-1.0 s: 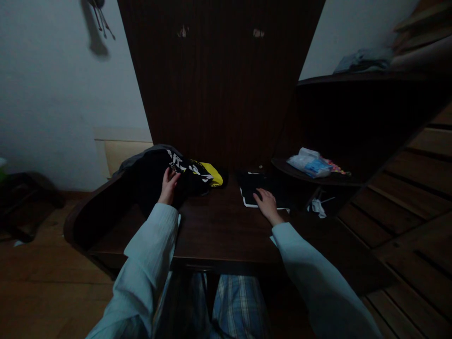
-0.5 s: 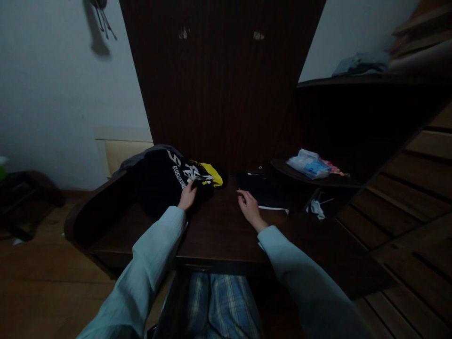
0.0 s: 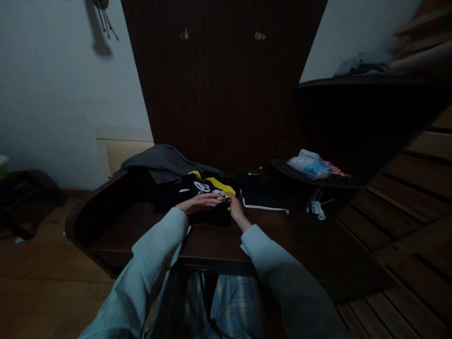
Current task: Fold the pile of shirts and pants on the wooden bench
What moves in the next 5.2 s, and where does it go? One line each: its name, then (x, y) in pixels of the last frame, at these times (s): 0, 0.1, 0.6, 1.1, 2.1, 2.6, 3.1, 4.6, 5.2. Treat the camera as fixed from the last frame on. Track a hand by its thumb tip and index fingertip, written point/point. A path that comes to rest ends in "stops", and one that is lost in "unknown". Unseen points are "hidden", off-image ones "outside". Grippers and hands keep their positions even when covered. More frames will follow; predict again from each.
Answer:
black T-shirt with yellow and white print: (201, 196) (206, 201) (207, 215) (212, 217) (210, 219) (217, 219) (216, 224) (208, 222) (216, 214)
left hand: (208, 201)/(221, 196) (198, 185)/(209, 179) (198, 200)/(203, 196) (206, 194)/(209, 198) (173, 189)/(174, 182) (200, 199)/(193, 204) (194, 205)/(207, 192) (176, 184)/(180, 184) (212, 200)/(210, 197)
right hand: (222, 200)/(221, 193) (221, 203)/(219, 198) (221, 204)/(224, 210) (229, 199)/(225, 200) (239, 189)/(242, 190) (247, 191)/(249, 190) (235, 193)/(237, 203) (220, 202)/(225, 212) (244, 187)/(237, 190)

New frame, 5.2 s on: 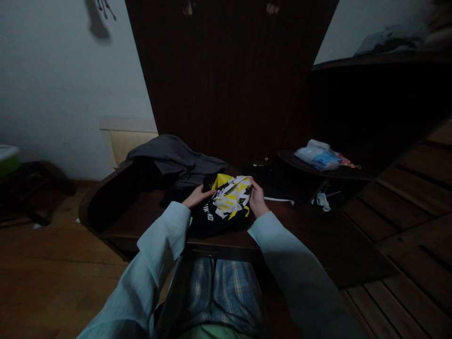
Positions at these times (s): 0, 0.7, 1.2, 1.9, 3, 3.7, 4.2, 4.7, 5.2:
black T-shirt with yellow and white print: (220, 204) (223, 232) (219, 229) (218, 230) (218, 236) (212, 239) (217, 234) stops
left hand: (217, 191)/(214, 188) (199, 191)/(199, 192) (189, 183)/(188, 179) (173, 183)/(173, 182) (186, 193)/(185, 190) (172, 179)/(168, 184) (201, 197)/(197, 195) (190, 194)/(190, 192) (180, 187)/(181, 184)
right hand: (249, 178)/(242, 181) (244, 184)/(242, 183) (244, 184)/(242, 189) (246, 186)/(243, 183) (232, 197)/(234, 189) (230, 214)/(227, 207) (254, 181)/(258, 181) (244, 187)/(249, 176) (238, 186)/(237, 182)

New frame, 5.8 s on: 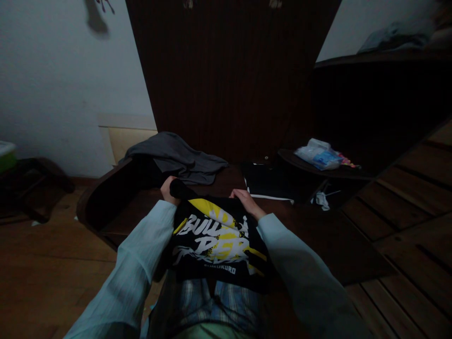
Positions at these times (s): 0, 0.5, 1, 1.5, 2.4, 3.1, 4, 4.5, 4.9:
left hand: (178, 182)/(179, 183) (182, 185)/(184, 183) (188, 181)/(187, 182) (182, 175)/(179, 182) (175, 189)/(176, 190) (195, 212)/(196, 202) (188, 214)/(186, 200) unknown
right hand: (231, 191)/(231, 200) (222, 208)/(225, 208) (263, 175)/(262, 179) (258, 176)/(255, 179) (258, 189)/(251, 191) (215, 210)/(216, 199) (267, 193)/(268, 195) (289, 176)/(297, 177) (227, 198)/(225, 190)

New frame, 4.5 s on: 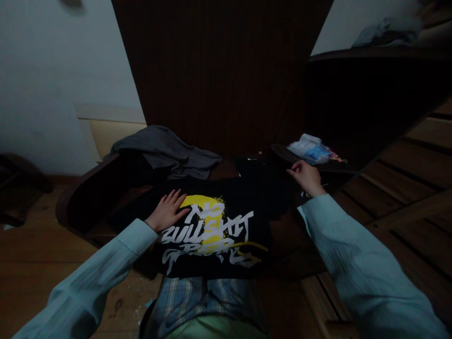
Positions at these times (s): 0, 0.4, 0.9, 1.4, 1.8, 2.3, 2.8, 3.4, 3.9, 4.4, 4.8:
right hand: (283, 171)/(290, 172) (222, 194)/(220, 186) (215, 201)/(220, 187) (187, 204)/(192, 190) (194, 205)/(197, 191) (197, 206)/(198, 194) (196, 206)/(198, 193) (195, 200)/(191, 197) (193, 205)/(188, 206) (186, 225)/(182, 209) (186, 231)/(178, 206)

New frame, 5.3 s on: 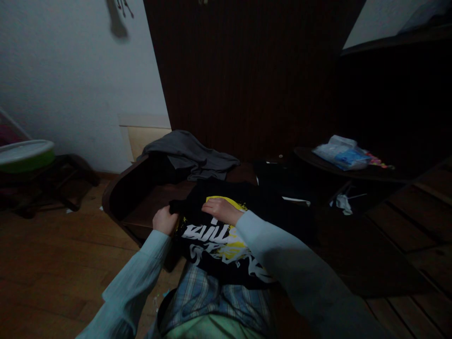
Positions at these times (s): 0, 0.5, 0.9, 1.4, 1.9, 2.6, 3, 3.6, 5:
left hand: (176, 210)/(177, 214) (171, 216)/(172, 216) (167, 223)/(166, 225) (166, 224)/(169, 221) (172, 225)/(179, 218) (169, 225)/(178, 222) (169, 220)/(173, 214) (168, 226)/(183, 219) (183, 235)/(190, 218)
right hand: (207, 212)/(203, 214) (214, 194)/(213, 194) (216, 191)/(215, 197) (207, 213)/(206, 207) (219, 212)/(220, 209) (213, 200)/(215, 201) (204, 197)/(203, 190) (207, 193)/(202, 188) (222, 213)/(218, 215)

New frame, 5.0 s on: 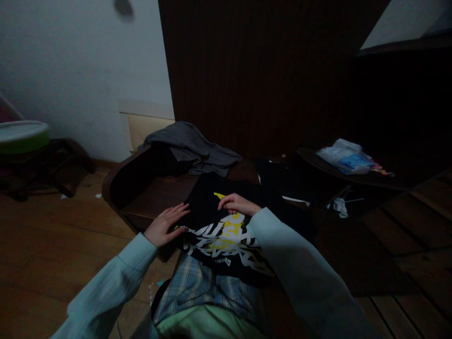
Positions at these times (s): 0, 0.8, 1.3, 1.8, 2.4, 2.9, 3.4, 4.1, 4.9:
left hand: (183, 228)/(190, 212) (204, 203)/(203, 193) (204, 182)/(202, 183) (199, 178)/(198, 176) (196, 204)/(195, 190) (193, 203)/(194, 195) (198, 175)/(199, 176) (207, 198)/(207, 187) (206, 197)/(206, 187)
right hand: (223, 208)/(218, 210) (227, 198)/(223, 198) (219, 202)/(221, 195) (223, 202)/(220, 200) (218, 201)/(215, 201) (208, 209)/(205, 197) (208, 208)/(205, 197) (243, 188)/(240, 184) (301, 202)/(306, 207)

